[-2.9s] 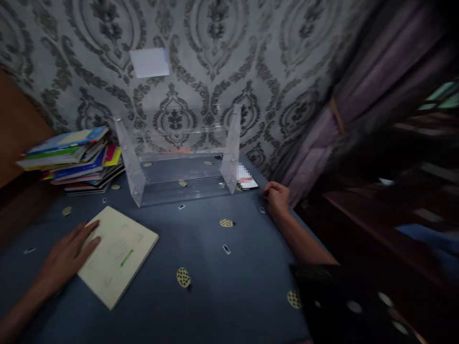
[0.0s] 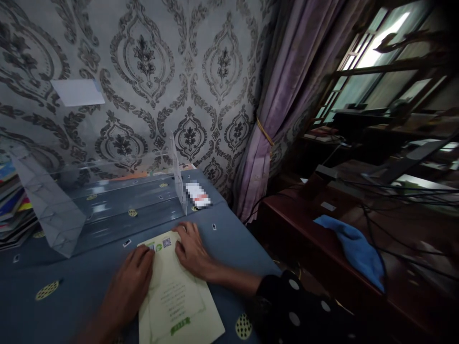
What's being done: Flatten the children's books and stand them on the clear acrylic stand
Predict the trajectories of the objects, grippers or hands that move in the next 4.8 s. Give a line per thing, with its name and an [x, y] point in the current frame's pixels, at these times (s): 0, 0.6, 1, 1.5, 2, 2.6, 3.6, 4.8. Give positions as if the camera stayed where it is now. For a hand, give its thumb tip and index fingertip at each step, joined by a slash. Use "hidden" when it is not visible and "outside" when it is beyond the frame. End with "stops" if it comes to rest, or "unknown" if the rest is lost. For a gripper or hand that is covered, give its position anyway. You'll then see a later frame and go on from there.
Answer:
cream and green children's paperback: [174, 294] [173, 293] [172, 296] [172, 292] [171, 292] [153, 309] [140, 313] [139, 310]
left hand: [147, 262]/[156, 255] [155, 262]/[160, 248] [165, 255]/[170, 240] [175, 246]/[186, 233] [174, 248]/[187, 237] [179, 264]/[191, 261] [172, 265]/[175, 262] [175, 272]/[171, 266]
right hand: [180, 244]/[171, 233] [183, 237]/[175, 231] [188, 231]/[177, 226] [188, 231]/[177, 225] [188, 230]/[178, 227] [185, 234]/[179, 231] [187, 242]/[178, 237] [181, 251]/[172, 245]

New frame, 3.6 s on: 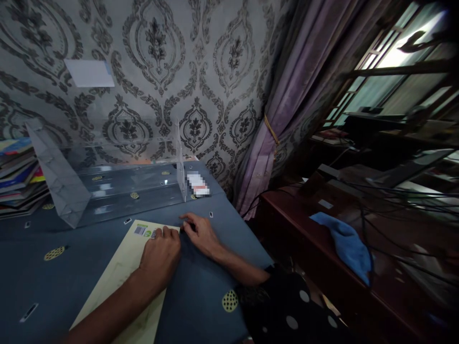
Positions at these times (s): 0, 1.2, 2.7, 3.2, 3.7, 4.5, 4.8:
cream and green children's paperback: [136, 282] [135, 281] [146, 248] [148, 252] [145, 257] [146, 265] [145, 294]
left hand: [168, 241]/[172, 241] [170, 248]/[168, 243] [166, 285]/[175, 270] [157, 272]/[168, 252] [147, 231]/[152, 217] [145, 238]/[151, 221] [146, 257]/[153, 236]
right hand: [184, 223]/[175, 219] [178, 230]/[170, 224] [167, 254]/[162, 236] [168, 293]/[160, 240] [160, 280]/[158, 235] [154, 273]/[159, 236] outside/[160, 277]

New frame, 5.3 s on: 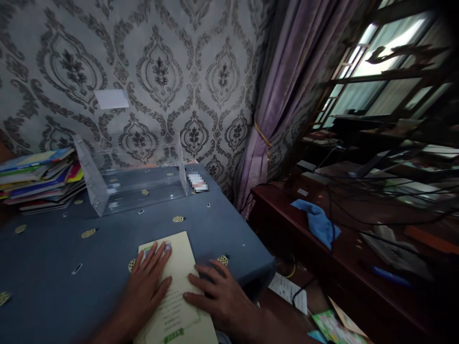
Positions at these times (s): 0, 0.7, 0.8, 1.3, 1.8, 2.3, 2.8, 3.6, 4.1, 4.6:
cream and green children's paperback: [171, 296] [157, 223] [158, 215] [163, 236] [164, 237] [158, 238] [144, 241] stops
left hand: [166, 277]/[171, 251] [137, 237]/[137, 222] [146, 231]/[142, 216] [146, 239]/[144, 226] [152, 224]/[149, 214] [173, 216]/[172, 206] [174, 221]/[172, 215] [173, 218]/[170, 221] [172, 214]/[167, 221] [167, 235]/[167, 225]
right hand: [197, 313]/[182, 299] [184, 220]/[177, 223] [183, 217]/[178, 220] [181, 230]/[178, 219] [178, 225]/[174, 217] [179, 224]/[174, 224] [179, 222]/[173, 223] [187, 209]/[182, 202] [187, 210]/[182, 199] [182, 216]/[175, 208]

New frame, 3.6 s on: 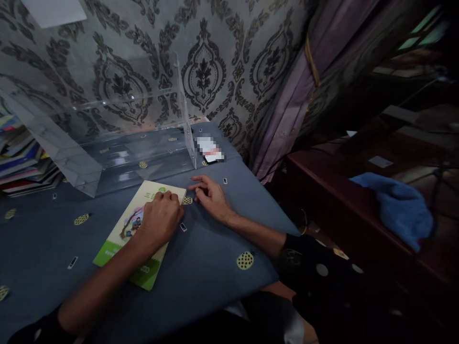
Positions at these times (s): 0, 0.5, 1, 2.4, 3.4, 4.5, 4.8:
cream and green children's paperback: [143, 229] [144, 231] [145, 231] [150, 218] [150, 218] [144, 225] [147, 223]
left hand: [179, 203]/[175, 205] [176, 198]/[171, 205] [173, 225]/[171, 210] [169, 253]/[178, 235] [164, 250]/[180, 235] [158, 273]/[154, 229] [154, 211]/[147, 189]
right hand: [197, 190]/[189, 181] [196, 191]/[188, 178] [190, 200]/[180, 190] [184, 221]/[170, 214] [183, 228]/[174, 224] [175, 258]/[175, 243] [176, 260]/[177, 245]

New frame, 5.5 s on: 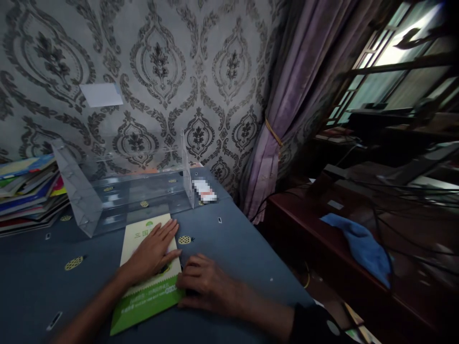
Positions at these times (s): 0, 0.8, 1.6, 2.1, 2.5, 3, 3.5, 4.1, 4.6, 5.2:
left hand: [178, 252]/[181, 226] [145, 241]/[144, 228] [134, 241]/[140, 231] [138, 241]/[144, 229] [158, 246]/[164, 226] [171, 271]/[183, 247] [174, 316]/[195, 289] [155, 263]/[159, 238] [143, 306]/[145, 258] [195, 334]/[196, 275]
right hand: [175, 309]/[181, 292] [167, 245]/[162, 236] [142, 245]/[140, 229] [166, 232]/[162, 220] [170, 219]/[164, 210] [167, 221]/[163, 215] [164, 225]/[161, 218] [165, 236]/[161, 223] stops

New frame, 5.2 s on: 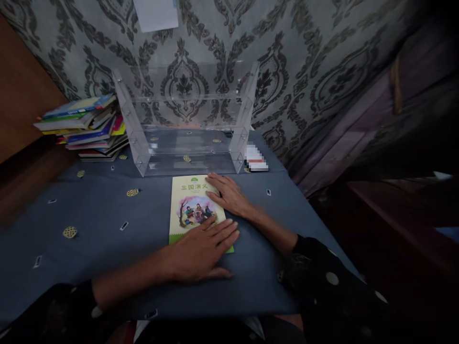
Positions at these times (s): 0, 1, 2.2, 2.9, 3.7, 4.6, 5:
left hand: [234, 278]/[239, 235] [185, 200]/[183, 183] [178, 188]/[180, 180] [181, 193]/[182, 185] [178, 192]/[181, 182] [176, 192]/[180, 183] [177, 194]/[183, 186]
right hand: [207, 192]/[205, 180] [191, 197]/[194, 180] [201, 215]/[207, 189] [204, 214]/[214, 184] [211, 197]/[214, 181] [217, 191]/[207, 193] [219, 188]/[211, 193]

